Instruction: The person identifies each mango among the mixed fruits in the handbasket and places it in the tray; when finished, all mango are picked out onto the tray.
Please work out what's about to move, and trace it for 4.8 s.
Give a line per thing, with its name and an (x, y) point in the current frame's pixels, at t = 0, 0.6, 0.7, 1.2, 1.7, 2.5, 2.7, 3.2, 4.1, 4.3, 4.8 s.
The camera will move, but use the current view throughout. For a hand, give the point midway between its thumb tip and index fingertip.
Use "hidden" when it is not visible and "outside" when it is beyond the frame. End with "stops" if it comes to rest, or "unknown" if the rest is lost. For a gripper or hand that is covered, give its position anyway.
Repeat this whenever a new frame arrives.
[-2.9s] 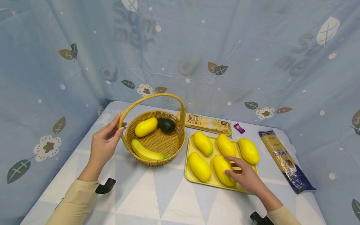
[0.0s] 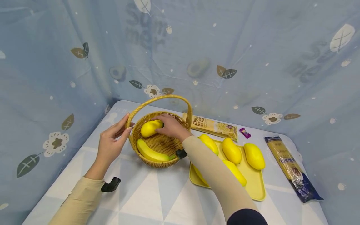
yellow mango: (151, 128) (148, 133) (148, 134) (149, 136) (148, 134) (163, 134) (172, 134) (198, 141) (250, 164) (254, 172) (255, 176)
right hand: (151, 125) (148, 131) (148, 133) (147, 135) (147, 133) (162, 134) (171, 134) (197, 141) (248, 164) (254, 171) (255, 176)

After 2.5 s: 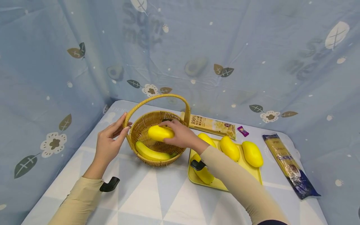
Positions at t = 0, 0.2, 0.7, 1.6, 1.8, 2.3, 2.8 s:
yellow mango: (161, 133) (170, 133) (196, 140) (247, 162) (252, 169) (253, 174) (252, 174)
right hand: (160, 133) (169, 133) (195, 140) (246, 162) (251, 169) (253, 173) (251, 174)

